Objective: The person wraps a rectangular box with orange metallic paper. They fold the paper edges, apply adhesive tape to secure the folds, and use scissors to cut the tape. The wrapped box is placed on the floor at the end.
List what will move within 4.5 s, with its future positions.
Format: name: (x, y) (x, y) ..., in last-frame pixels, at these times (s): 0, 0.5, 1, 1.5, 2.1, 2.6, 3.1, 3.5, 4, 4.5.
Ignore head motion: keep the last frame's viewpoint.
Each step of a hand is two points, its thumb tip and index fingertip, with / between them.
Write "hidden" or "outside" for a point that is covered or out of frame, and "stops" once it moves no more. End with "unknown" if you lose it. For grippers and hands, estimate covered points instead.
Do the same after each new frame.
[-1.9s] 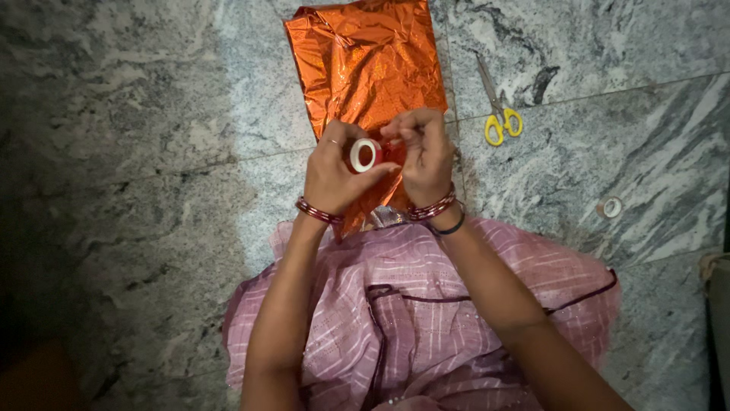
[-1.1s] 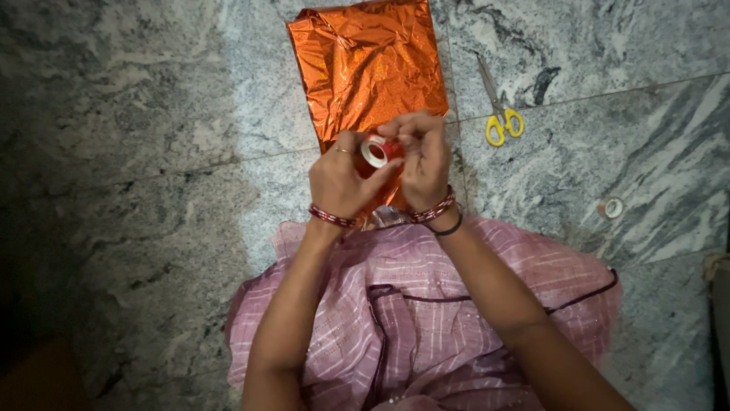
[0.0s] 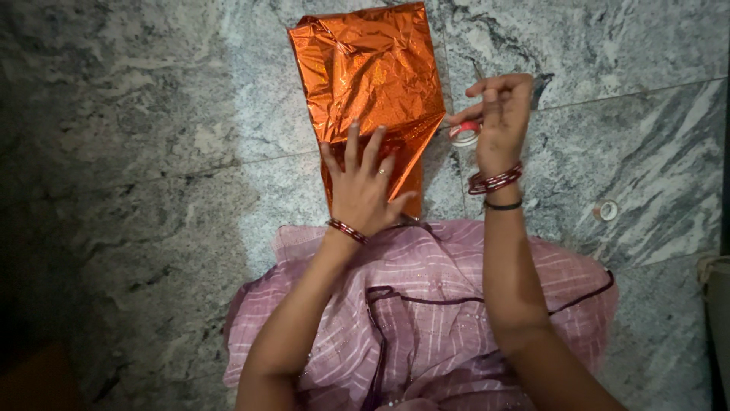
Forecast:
box wrapped in orange metallic paper: (366, 71) (367, 68) (366, 66) (367, 66) (372, 75) (376, 70) (392, 65) (403, 60) (392, 61) (387, 56)
red tape roll with white core: (464, 132) (446, 134) (420, 146) (396, 158) (376, 159) (377, 148) (374, 149) (373, 150) (370, 154) (365, 146)
left hand: (413, 195)/(390, 151) (368, 163)/(364, 160) (346, 152)/(343, 153) (349, 160)/(350, 159) (335, 149)/(335, 141) (345, 143)/(343, 137) (349, 138)/(349, 131) (354, 134)/(352, 129) (348, 135)/(348, 127) (348, 132)/(346, 127)
right hand: (492, 86)/(493, 82) (468, 88)/(468, 88) (434, 101)/(433, 98) (411, 115)/(410, 114) (393, 129)/(388, 126) (393, 123)/(389, 120) (386, 121)/(380, 122) (376, 127)/(375, 127) (385, 135)/(377, 125) (377, 126)/(374, 121)

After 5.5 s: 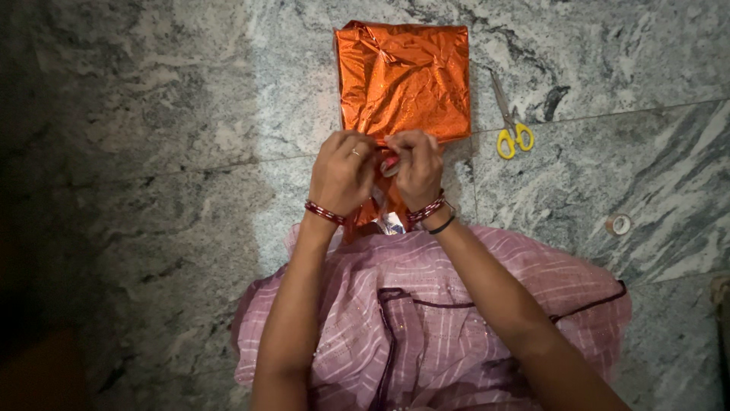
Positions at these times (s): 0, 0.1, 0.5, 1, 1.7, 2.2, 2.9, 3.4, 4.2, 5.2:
box wrapped in orange metallic paper: (404, 82) (403, 84) (402, 84) (401, 87) (401, 88) (404, 88) (400, 90) (398, 92) stops
left hand: (370, 158)/(372, 151) (370, 158)/(371, 151) (361, 151)/(359, 146) (362, 152)/(355, 144) (365, 153)/(357, 141) (368, 148)/(367, 134) (374, 161)/(382, 141) stops
right hand: (398, 140)/(397, 140) (396, 139)/(396, 138) (400, 138)/(398, 138) (394, 135)/(392, 136) (386, 130)/(389, 126) (382, 126)/(406, 97) (381, 178)/(392, 172) (378, 178)/(384, 180) (377, 185)/(390, 181) (384, 187)/(386, 170)

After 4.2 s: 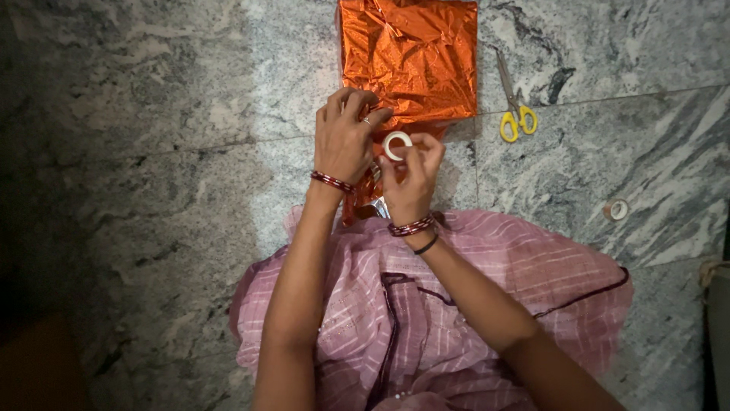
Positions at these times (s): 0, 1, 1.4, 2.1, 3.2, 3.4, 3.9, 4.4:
left hand: (380, 133)/(389, 111) (377, 130)/(387, 109) (389, 131)/(388, 112) (386, 131)/(387, 110) (380, 127)/(387, 109) (381, 123)/(384, 110) (378, 126)/(385, 114) (372, 127)/(373, 100)
right hand: (382, 159)/(396, 154) (390, 161)/(393, 143) (380, 161)/(396, 143) (382, 158)/(400, 140) (381, 154)/(401, 132) stops

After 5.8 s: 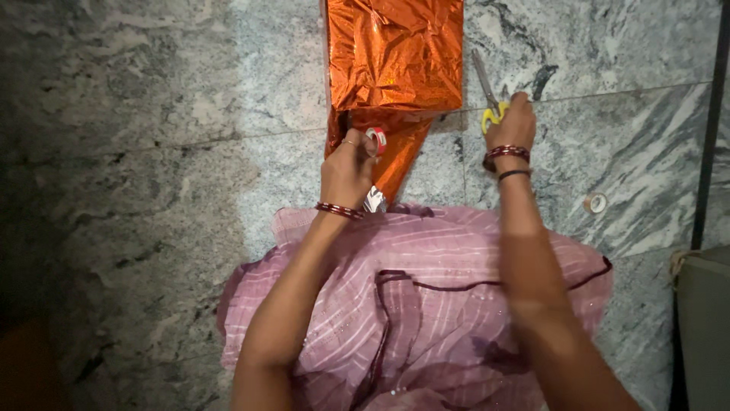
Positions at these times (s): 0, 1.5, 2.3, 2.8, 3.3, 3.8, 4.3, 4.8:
yellow-handled scissors: (492, 99) (430, 142) (424, 135) (422, 133) stops
left hand: (373, 157)/(365, 147) (368, 157)/(361, 148) (368, 158)/(360, 150) (367, 155)/(361, 147) (362, 158)/(361, 150) (353, 161)/(359, 152) stops
right hand: (499, 116)/(512, 101) (463, 148)/(442, 157) (460, 134)/(438, 149) (453, 131)/(432, 146) (451, 130)/(433, 146) (452, 130)/(433, 144) (458, 132)/(436, 145) (451, 130)/(430, 144)

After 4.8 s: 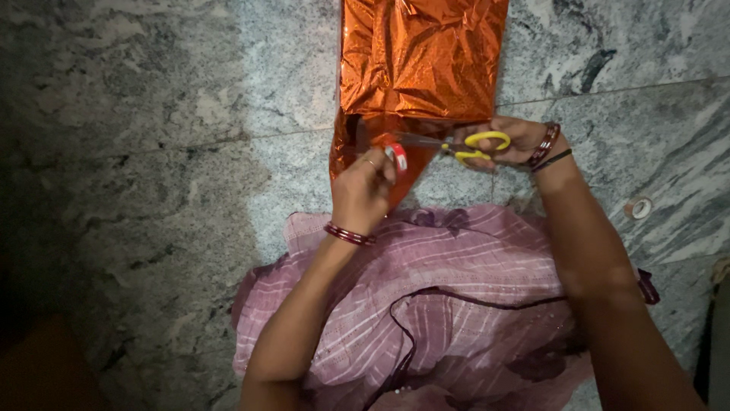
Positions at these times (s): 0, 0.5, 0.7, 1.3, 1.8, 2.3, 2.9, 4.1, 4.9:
red tape roll with white core: (396, 156) (392, 153) (388, 147) (392, 149) (392, 148) (393, 155) (393, 146) (405, 139) (397, 150)
yellow-handled scissors: (449, 146) (455, 151) (473, 156) (517, 195) stops
left hand: (380, 178)/(385, 170) (385, 175)/(383, 170) (385, 165)/(381, 161) (387, 167)/(377, 155) (367, 151)/(377, 123) (374, 144)/(386, 91) (385, 127)/(397, 81) (390, 160)/(377, 148) (368, 131)/(362, 131)
right hand: (485, 141)/(459, 152) (492, 147)/(466, 158) (501, 160)/(482, 161) (433, 157)/(444, 146) (403, 152)/(404, 151) (401, 158)/(410, 151) (389, 163)/(399, 149) (407, 141)/(425, 130) (399, 153)/(418, 144)

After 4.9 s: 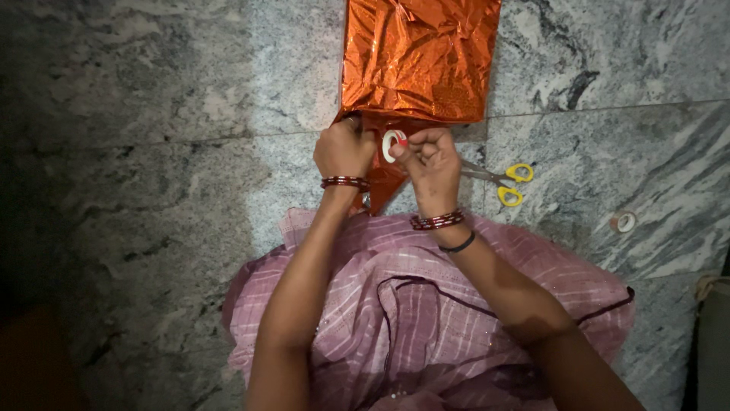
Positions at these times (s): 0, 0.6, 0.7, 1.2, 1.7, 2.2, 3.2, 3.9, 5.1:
red tape roll with white core: (395, 145) (394, 141) (395, 142) (386, 146) (378, 140) (374, 143) (379, 139) (383, 142) (376, 138)
yellow-handled scissors: (495, 178) (495, 178) (495, 178) (495, 178) (497, 169) (496, 170) (445, 145) (436, 139) (435, 143)
left hand: (367, 129)/(361, 130) (370, 142)/(360, 126) (378, 156)/(373, 114) (388, 170)/(389, 128) (381, 163)/(382, 121) (378, 165)/(380, 123) stops
right hand: (396, 148)/(414, 140) (395, 147)/(412, 138) (396, 146)/(412, 138) (459, 145)/(471, 138) (511, 183)/(523, 157) (503, 186)/(509, 161) (460, 151)/(454, 120) (442, 142)/(440, 117) (441, 156)/(443, 120)

